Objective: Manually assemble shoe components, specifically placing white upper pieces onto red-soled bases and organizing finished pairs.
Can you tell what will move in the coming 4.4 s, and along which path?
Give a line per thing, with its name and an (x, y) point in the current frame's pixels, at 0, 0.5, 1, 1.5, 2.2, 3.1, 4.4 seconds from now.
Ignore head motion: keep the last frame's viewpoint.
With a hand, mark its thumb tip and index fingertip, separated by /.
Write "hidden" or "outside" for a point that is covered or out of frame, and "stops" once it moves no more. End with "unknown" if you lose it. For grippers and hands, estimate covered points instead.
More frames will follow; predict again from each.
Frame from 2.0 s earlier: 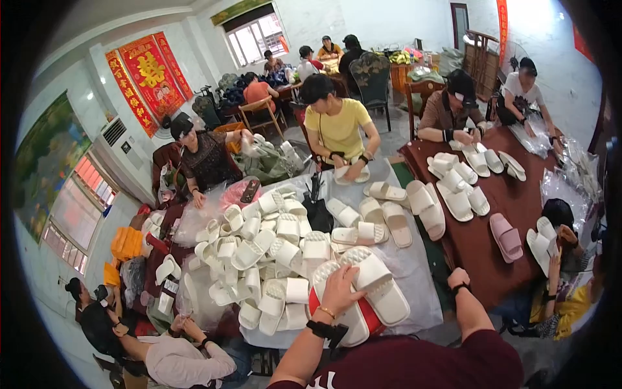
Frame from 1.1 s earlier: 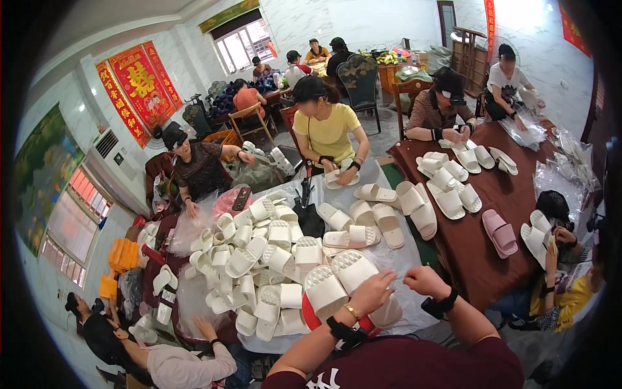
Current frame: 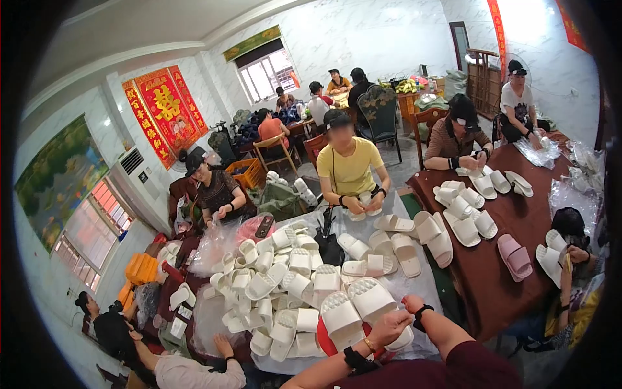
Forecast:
left hand: (411, 320)/(409, 320) (396, 326)/(397, 328) (403, 329)/(399, 336) (393, 327)/(394, 334) (408, 334)/(405, 339) (406, 327)/(403, 333) (360, 318)/(368, 319)
right hand: (405, 304)/(402, 303) (399, 305)/(397, 305) (403, 305)/(398, 304) (400, 304)/(394, 300) (404, 308)/(407, 305) (399, 297)/(401, 297) (392, 321)/(384, 315)

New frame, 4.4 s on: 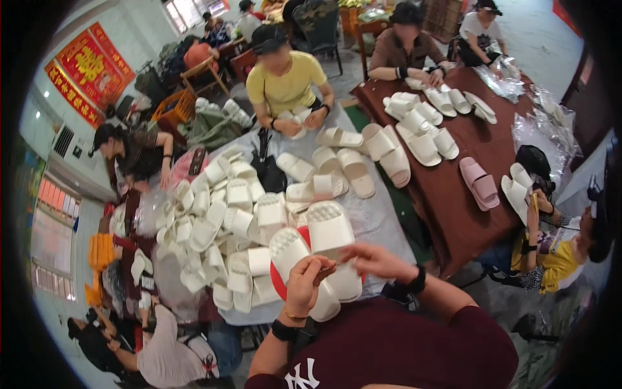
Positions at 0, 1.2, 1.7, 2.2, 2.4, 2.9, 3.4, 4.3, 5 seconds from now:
thin white tie string: (336, 263) (317, 230) (324, 262) (320, 282) (332, 301) (330, 290) (312, 272) (316, 269) (301, 258)
left hand: (315, 260)/(325, 261) (311, 266)/(290, 245) (320, 267)/(321, 259) (294, 282)/(301, 288) (312, 296)/(313, 307) (308, 285)/(307, 295) (292, 282)/(293, 285) (307, 286)/(304, 276) (274, 250)/(270, 260)
right hand: (353, 261)/(342, 252) (349, 244)/(341, 221) (334, 269)/(332, 267) (348, 274)/(343, 274) (357, 295)/(354, 294) (359, 303)/(364, 300) (338, 271)/(339, 270) (338, 274)/(335, 270) (334, 273)/(333, 271)

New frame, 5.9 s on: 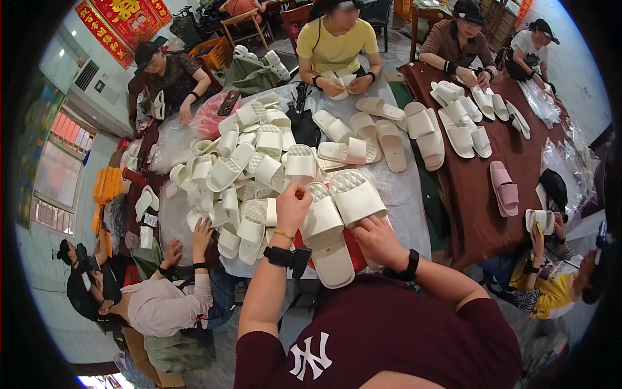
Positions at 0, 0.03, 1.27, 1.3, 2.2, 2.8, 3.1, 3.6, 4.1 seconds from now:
thin white tie string: (332, 213) (333, 213) (338, 222) (338, 220) (354, 213) (360, 195) (361, 197) (363, 200) (365, 202)
left hand: (308, 190)/(304, 194) (310, 190)/(306, 194) (319, 183)/(316, 186) (318, 183)/(316, 187) (326, 173)/(325, 177) (350, 179)/(346, 178) (362, 189)/(357, 190) (348, 189)/(341, 190) (356, 190)/(350, 191)
right hand: (359, 238)/(358, 236) (359, 238)/(358, 236) (360, 263)/(367, 264) (361, 263)/(368, 264) (380, 246)/(385, 243) (374, 233)/(376, 227) (362, 231)/(365, 224) (334, 233)/(340, 211) (344, 238)/(349, 216)

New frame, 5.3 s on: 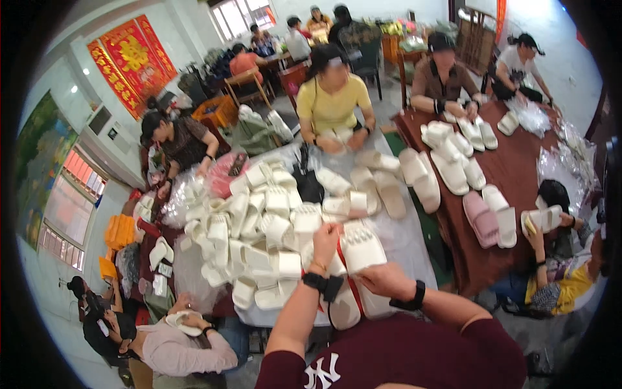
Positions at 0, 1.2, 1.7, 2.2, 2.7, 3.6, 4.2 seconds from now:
thin white tie string: (346, 255) (353, 230) (353, 236) (353, 228) (354, 231) stops
left hand: (341, 227)/(342, 228) (346, 229)/(348, 224) (346, 233)/(349, 228) (347, 230)/(348, 225) (349, 232)/(350, 230) (352, 233)/(353, 230) (354, 233)/(356, 231)
right hand: (364, 278)/(362, 274) (356, 236)/(358, 235) (359, 241)/(359, 238) (360, 234)/(359, 231) stops

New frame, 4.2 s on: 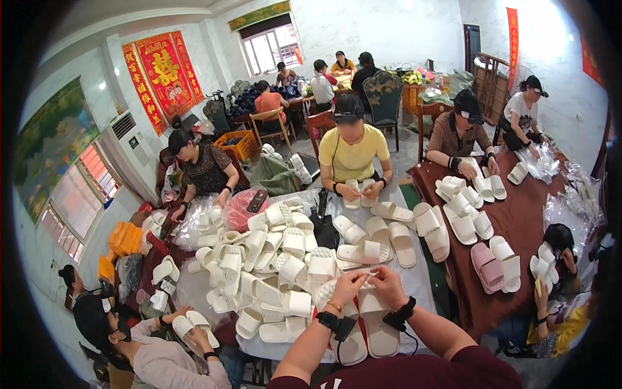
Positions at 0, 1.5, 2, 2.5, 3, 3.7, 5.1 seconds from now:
white slide slipper: (345, 326) (345, 326) (340, 323) (264, 281) (254, 266) (256, 259) hidden
white slide slipper: (377, 315) (377, 315) (377, 309) (292, 260) (274, 248) (275, 251) (294, 291)
thin white tie string: (370, 275) (372, 278) (368, 268) (257, 246) hidden hidden hidden
left hand: (366, 277)/(367, 276) (369, 280)/(369, 278) (347, 263)/(350, 264) (243, 233)/(248, 235) (243, 233)/(246, 237) (246, 237)/(245, 236) (306, 312)/(305, 305)
right hand: (372, 279)/(373, 273) (372, 281)/(375, 285) (390, 270)/(388, 267) (453, 333)/(455, 342) (450, 331)/(451, 339) (446, 361)/(445, 370) (490, 286)/(491, 286)

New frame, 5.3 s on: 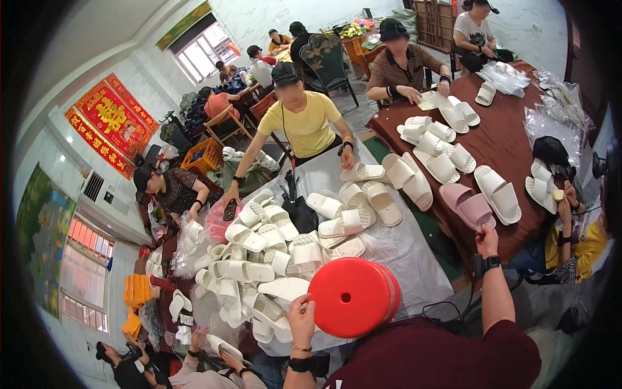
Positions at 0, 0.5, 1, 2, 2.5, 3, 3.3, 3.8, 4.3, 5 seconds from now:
pink slide slipper: (474, 212) (380, 272) (401, 275) (369, 286) stops
pink slide slipper: (457, 197) (334, 284) (311, 309) (333, 294) stops
thin white tie string: hidden hidden hidden hidden hidden (401, 269) (386, 268) (371, 269) (355, 299) (375, 337)
left hand: (311, 302)/(309, 296) (304, 289)/(319, 275) (278, 292)/(284, 287) (352, 292)/(354, 265) (356, 291)/(359, 264) (390, 285)/(391, 270) (385, 274)/(385, 268) (355, 275)/(360, 271) (322, 302)/(327, 306) (344, 322)/(342, 326)
right hand: (483, 225)/(485, 223) (397, 275)/(389, 268) (405, 239)/(402, 242) (391, 237)/(392, 229) (424, 276)/(426, 276) (412, 281)/(413, 283) (390, 274)/(387, 270) (385, 267)/(382, 266) (387, 282)/(385, 280) (408, 335)/(407, 332)

